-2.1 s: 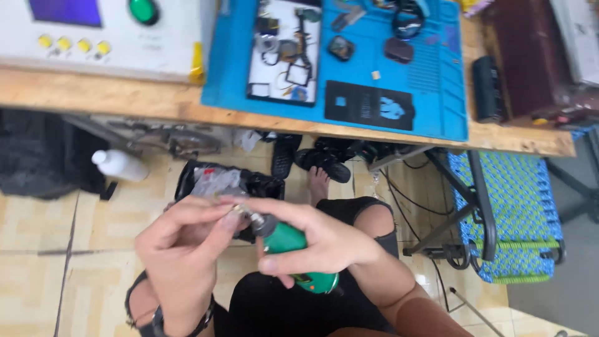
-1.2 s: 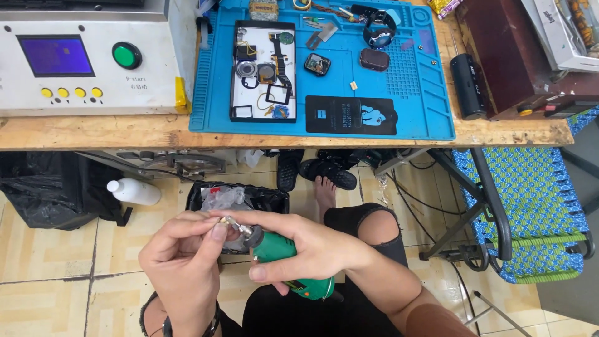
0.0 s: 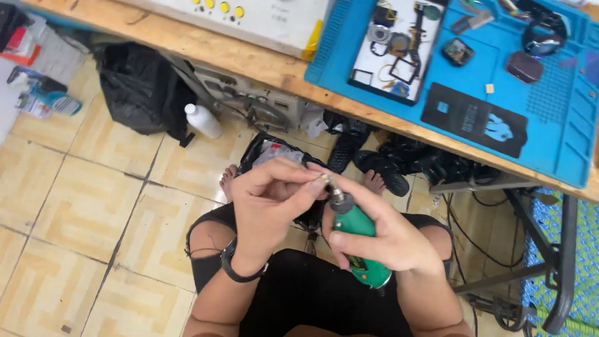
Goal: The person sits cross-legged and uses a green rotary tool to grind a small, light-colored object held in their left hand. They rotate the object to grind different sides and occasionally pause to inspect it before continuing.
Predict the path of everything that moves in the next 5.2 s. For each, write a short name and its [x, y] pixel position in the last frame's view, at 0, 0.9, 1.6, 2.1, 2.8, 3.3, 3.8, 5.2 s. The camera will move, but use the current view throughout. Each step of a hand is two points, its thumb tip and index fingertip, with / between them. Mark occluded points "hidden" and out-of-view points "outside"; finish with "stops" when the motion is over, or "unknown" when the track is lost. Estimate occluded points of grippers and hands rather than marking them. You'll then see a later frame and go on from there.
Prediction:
green rotary tool: [358, 239] [354, 237] [359, 238] [360, 240] [358, 235] [361, 233] [360, 231] [352, 227]
small cream-colored piece: [324, 177] [326, 181] [326, 180] [325, 179] [313, 174] [317, 171] [316, 166] [322, 163]
left hand: [321, 183]/[315, 179] [321, 189]/[317, 181] [322, 187]/[316, 180] [321, 184]/[316, 180] [310, 180]/[302, 180] [312, 177]/[306, 175] [311, 174]/[306, 171] [318, 169]/[315, 164]
right hand: [329, 237]/[315, 167] [327, 238]/[311, 169] [329, 236]/[310, 169] [328, 237]/[312, 167] [329, 233]/[309, 165] [332, 229]/[312, 164] [330, 223]/[309, 159] [323, 218]/[309, 152]

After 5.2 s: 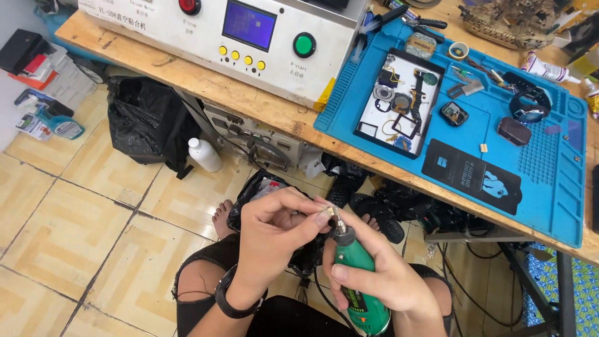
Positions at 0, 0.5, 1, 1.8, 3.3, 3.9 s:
right hand: [330, 268]/[317, 198] [329, 266]/[320, 197] [330, 267]/[322, 197] [334, 276]/[324, 207] stops

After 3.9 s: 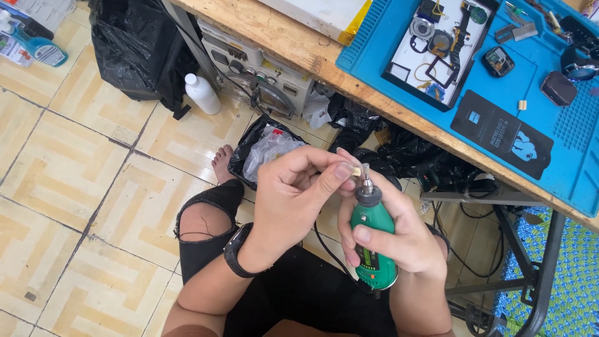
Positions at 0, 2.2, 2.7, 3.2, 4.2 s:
green rotary tool: [373, 236] [256, 134] hidden hidden hidden
black power cord: [329, 250] [252, 214] [244, 179] [237, 149] [244, 140]
right hand: [353, 231]/[340, 156] [246, 142]/[256, 110] unknown

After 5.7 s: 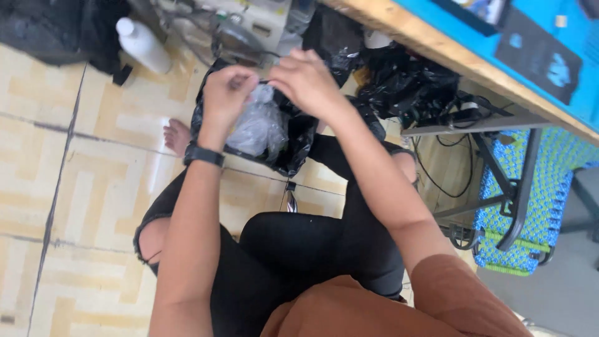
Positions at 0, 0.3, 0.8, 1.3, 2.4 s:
black power cord: [267, 54] [258, 35] [271, 55] [256, 55] [283, 107]
left hand: [257, 79]/[258, 79] [241, 77]/[237, 78] [220, 126]/[228, 119] [229, 116]/[227, 115] [269, 154]/[264, 148]
right hand: [268, 84]/[277, 81] [287, 70]/[288, 69] [312, 74]/[309, 74] [277, 104]/[284, 106] [288, 155]/[283, 140]

